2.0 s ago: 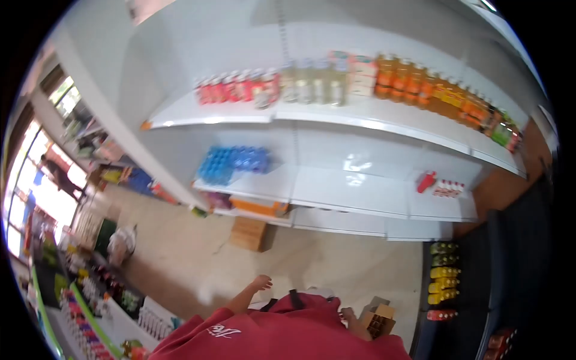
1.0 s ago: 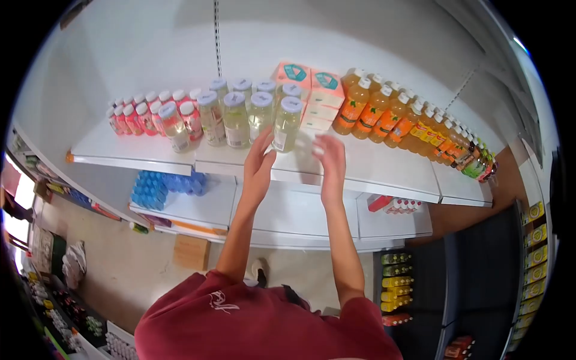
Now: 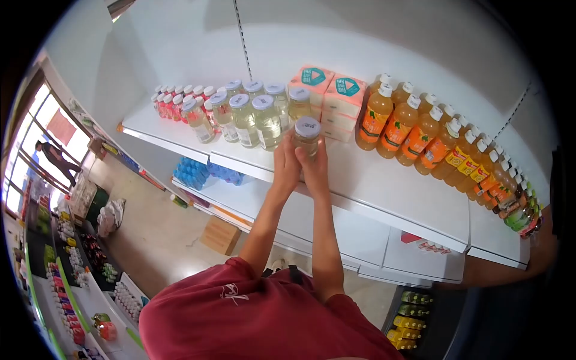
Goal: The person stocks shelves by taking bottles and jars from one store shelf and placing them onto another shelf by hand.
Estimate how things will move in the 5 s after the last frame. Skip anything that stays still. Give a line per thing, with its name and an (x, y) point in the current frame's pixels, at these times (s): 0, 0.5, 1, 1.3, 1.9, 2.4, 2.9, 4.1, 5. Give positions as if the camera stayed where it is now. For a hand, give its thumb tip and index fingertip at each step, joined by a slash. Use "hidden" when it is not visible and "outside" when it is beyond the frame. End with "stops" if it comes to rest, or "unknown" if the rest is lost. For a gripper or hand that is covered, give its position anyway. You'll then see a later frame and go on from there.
glass jar of pale yellow drink with white lid: (307, 138) (318, 197) (223, 255) (140, 283) (89, 311) (66, 296) (67, 321) hidden hidden
left hand: (288, 137)/(299, 128) (307, 207)/(312, 172) (206, 287)/(204, 230) (128, 303)/(116, 265) (85, 318)/(85, 310) (65, 295)/(65, 295) (66, 320)/(68, 323) unknown
right hand: (296, 148)/(308, 134) (316, 214)/(314, 180) (216, 265)/(208, 230) (131, 292)/(127, 268) (84, 312)/(88, 307) (62, 290)/(69, 296) (64, 317)/(71, 324) unknown

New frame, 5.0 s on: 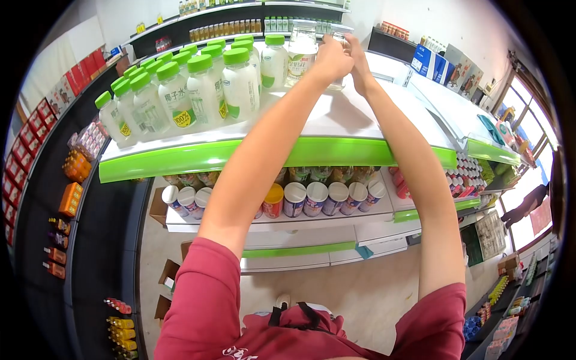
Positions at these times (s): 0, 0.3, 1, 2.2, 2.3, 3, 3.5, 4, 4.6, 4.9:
glass jar of pale yellow drink with white lid: (339, 54) (340, 48) (333, 43) (333, 45) (333, 45) hidden hidden hidden hidden hidden
left hand: (350, 58)/(328, 42) (346, 66)/(321, 32) (342, 68)/(337, 63) (348, 69)/(342, 67) (363, 69)/(355, 70) (317, 346)/(314, 348) outside outside unknown
right hand: (346, 35)/(333, 47) (352, 35)/(333, 44) (346, 35)/(329, 51) (371, 43)/(385, 26) (388, 100)/(409, 73) outside outside outside unknown

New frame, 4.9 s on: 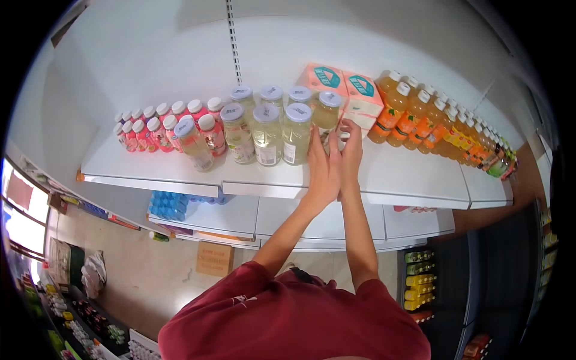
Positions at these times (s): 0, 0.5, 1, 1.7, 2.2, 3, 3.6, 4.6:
glass jar of pale yellow drink with white lid: (326, 115) (333, 115) (344, 122) (347, 136) (343, 143) (332, 144) (349, 223) (333, 346)
left hand: (336, 146)/(318, 125) (334, 151)/(321, 131) (328, 146)/(327, 131) (330, 147)/(328, 134) (333, 147)/(330, 129) (320, 152)/(319, 137) (341, 239)/(333, 184) (336, 354)/(314, 333)
right hand: (333, 133)/(341, 121) (328, 138)/(344, 121) (337, 138)/(354, 121) (347, 137)/(350, 130) (348, 144)/(344, 131) (334, 154)/(338, 133) (347, 237)/(345, 186) (331, 342)/(315, 312)

